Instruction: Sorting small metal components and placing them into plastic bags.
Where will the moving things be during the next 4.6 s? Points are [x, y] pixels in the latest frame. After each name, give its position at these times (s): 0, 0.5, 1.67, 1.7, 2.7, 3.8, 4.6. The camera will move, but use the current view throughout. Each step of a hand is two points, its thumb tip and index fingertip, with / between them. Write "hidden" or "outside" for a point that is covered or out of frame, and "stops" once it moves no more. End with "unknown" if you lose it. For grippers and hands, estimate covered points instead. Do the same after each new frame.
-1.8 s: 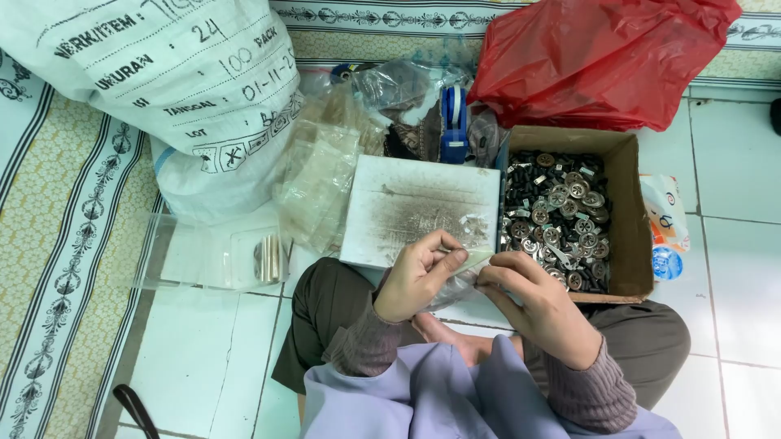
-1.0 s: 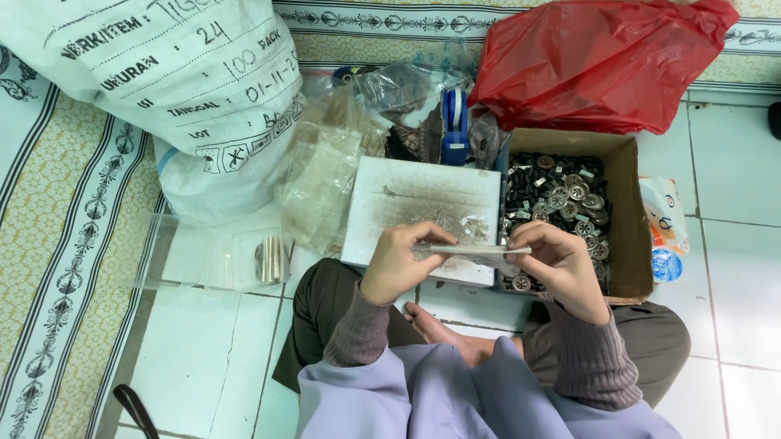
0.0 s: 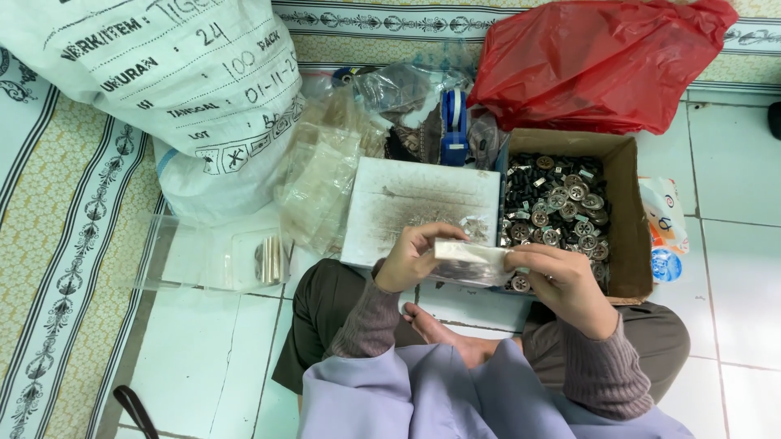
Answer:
small clear packet of metal parts with cream header: [471, 262] [477, 245] [468, 265] [468, 265] [470, 265] [478, 261] [479, 260]
left hand: [458, 252]/[466, 241] [464, 242]/[464, 232] [455, 259]/[470, 250] [454, 259]/[472, 248] [468, 261]/[475, 247] [476, 262]/[479, 247] [468, 257]/[465, 257]
right hand: [532, 259]/[506, 267] [520, 256]/[509, 237] [516, 247]/[491, 255] [517, 246]/[491, 254] [503, 251]/[490, 251] [497, 260]/[486, 251] [496, 265]/[496, 245]

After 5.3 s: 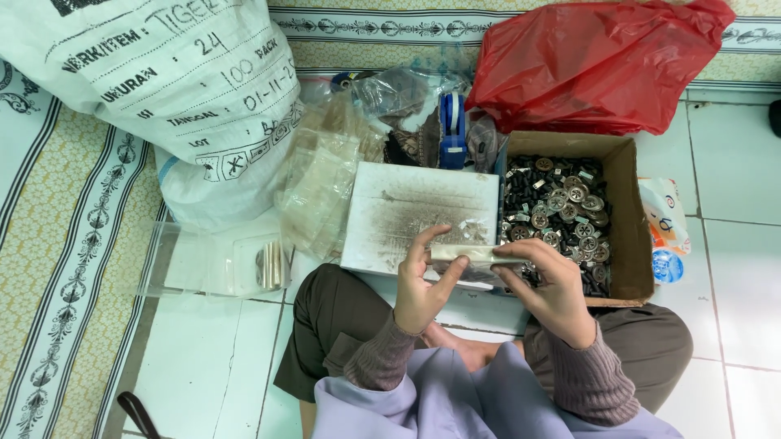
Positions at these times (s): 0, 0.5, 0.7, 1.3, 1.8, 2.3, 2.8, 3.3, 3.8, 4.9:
small clear packet of metal parts with cream header: [473, 261] [474, 256] [471, 260] [473, 271] [467, 252] [441, 249] [448, 243] [469, 273] [450, 261] [410, 231]
left hand: [465, 259]/[449, 226] [457, 261]/[456, 253] [462, 262]/[455, 260] [466, 277]/[463, 261] [455, 254]/[435, 227] [432, 249]/[441, 251] [448, 260]/[446, 240] [454, 275]/[453, 267] [438, 250]/[457, 233] [404, 229]/[408, 227]
right hand: [498, 266]/[496, 251] [503, 254]/[497, 246] [500, 255]/[496, 247] [501, 266]/[496, 265] [498, 259]/[499, 252] [466, 275]/[456, 275] [473, 270]/[467, 258] [491, 279]/[483, 270] [468, 257]/[463, 250] [473, 148]/[477, 151]

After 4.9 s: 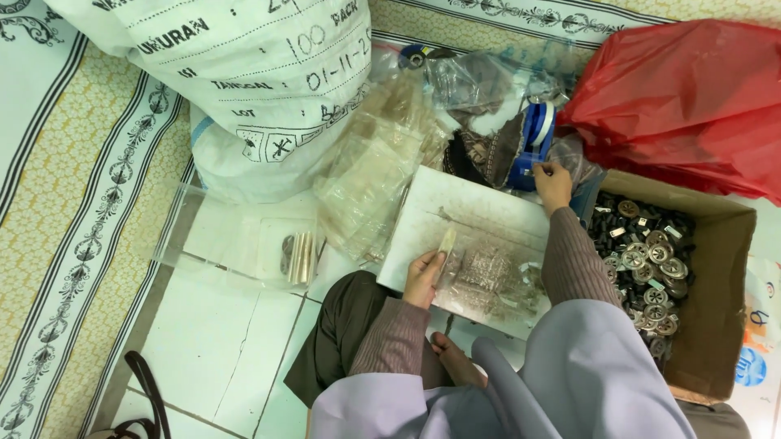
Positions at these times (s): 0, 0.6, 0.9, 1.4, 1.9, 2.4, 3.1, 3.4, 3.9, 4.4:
small clear packet of metal parts with cream header: [449, 255] [444, 258] [443, 258] [441, 257] [436, 254] [462, 273] [484, 318] [488, 333] [494, 357] [407, 356]
left hand: [443, 253]/[447, 249] [434, 258]/[441, 252] [434, 258]/[440, 252] [432, 258]/[439, 252] [429, 256]/[434, 249] [451, 282]/[456, 271] [461, 332]/[474, 313] [466, 347]/[477, 325] [469, 372]/[484, 356] [408, 379]/[408, 354]
right hand: [536, 165]/[539, 167] [543, 165]/[545, 165] [529, 181]/[534, 181] [534, 186]/[532, 187] [547, 187]/[546, 182] [469, 297]/[460, 287] [488, 348]/[477, 340] [485, 354]/[510, 326] [503, 376]/[502, 321] [423, 358]/[423, 355]

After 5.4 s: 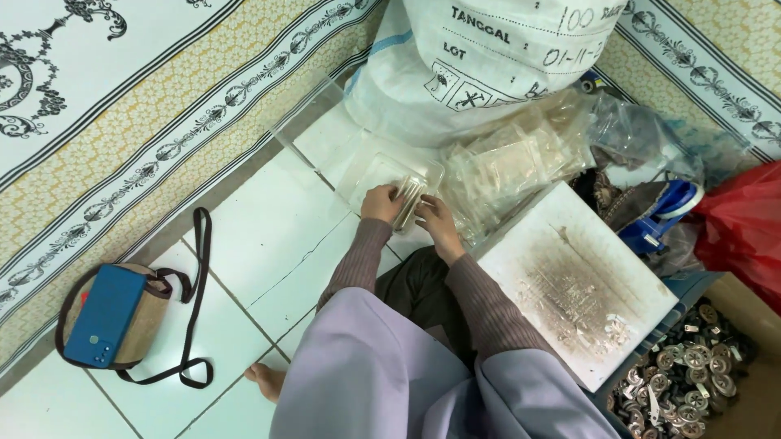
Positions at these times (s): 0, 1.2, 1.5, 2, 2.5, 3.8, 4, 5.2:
dark brown patterned cloth: [622, 202] [622, 202] [622, 202] [622, 202] [622, 202] [630, 221] [664, 260] [675, 413]
left hand: [404, 196]/[396, 191] [397, 213]/[403, 182] [391, 184]/[390, 173] [411, 191]/[406, 188] [434, 191]/[421, 168] [600, 251]/[601, 239] [585, 230]/[588, 218] [661, 359]/[651, 358]
right hand: [419, 203]/[423, 197] [429, 206]/[433, 191] [427, 201]/[432, 185] [426, 199]/[414, 187] [484, 189]/[480, 175] [634, 238]/[644, 229] [639, 274]/[642, 265] outside/[705, 431]

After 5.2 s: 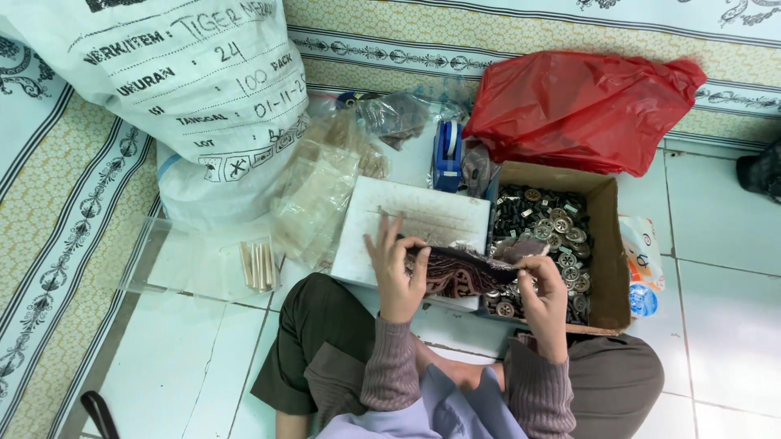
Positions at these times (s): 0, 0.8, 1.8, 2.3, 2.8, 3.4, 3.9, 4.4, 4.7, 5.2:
dark brown patterned cloth: [458, 271] [469, 276] [478, 293] [480, 290] [490, 288] [432, 260] [458, 277] [458, 283] [451, 281] [434, 270]
left hand: [425, 243]/[426, 247] [467, 274]/[467, 265] [452, 256]/[458, 275] [478, 274]/[470, 268] [464, 263]/[477, 272] [402, 235]/[410, 242] [456, 271]/[459, 279] [463, 271]/[469, 294] [430, 271]/[442, 279] [427, 264]/[442, 262]
right hand: [521, 271]/[514, 267] [484, 283]/[474, 278] [522, 275]/[512, 268] [510, 277]/[502, 280] [527, 276]/[518, 274] [587, 271]/[538, 240] [562, 286]/[483, 269] [535, 273]/[458, 269] [477, 304]/[430, 278] [547, 276]/[483, 267]

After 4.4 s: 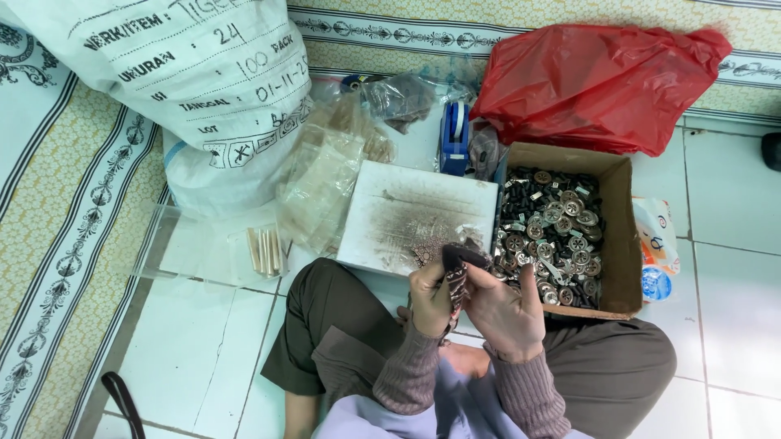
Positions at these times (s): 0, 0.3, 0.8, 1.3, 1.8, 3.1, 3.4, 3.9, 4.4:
dark brown patterned cloth: [458, 274] [451, 271] [434, 261] [453, 274] [437, 277] [450, 268] [461, 272] [447, 279] [458, 277]
left hand: [464, 262]/[470, 285] [431, 261]/[443, 269] [427, 255]/[444, 252] [461, 266]/[463, 276] [419, 257]/[449, 257] [441, 257]/[453, 267] [464, 255]/[467, 288] [444, 261]/[449, 270] [463, 259]/[470, 277]
right hand: [538, 263]/[458, 259] [477, 295]/[431, 269] [551, 266]/[484, 258] [520, 264]/[466, 270] [507, 286]/[451, 280] [570, 276]/[508, 237] [563, 274]/[490, 235] [560, 269]/[485, 241] [544, 266]/[477, 244]

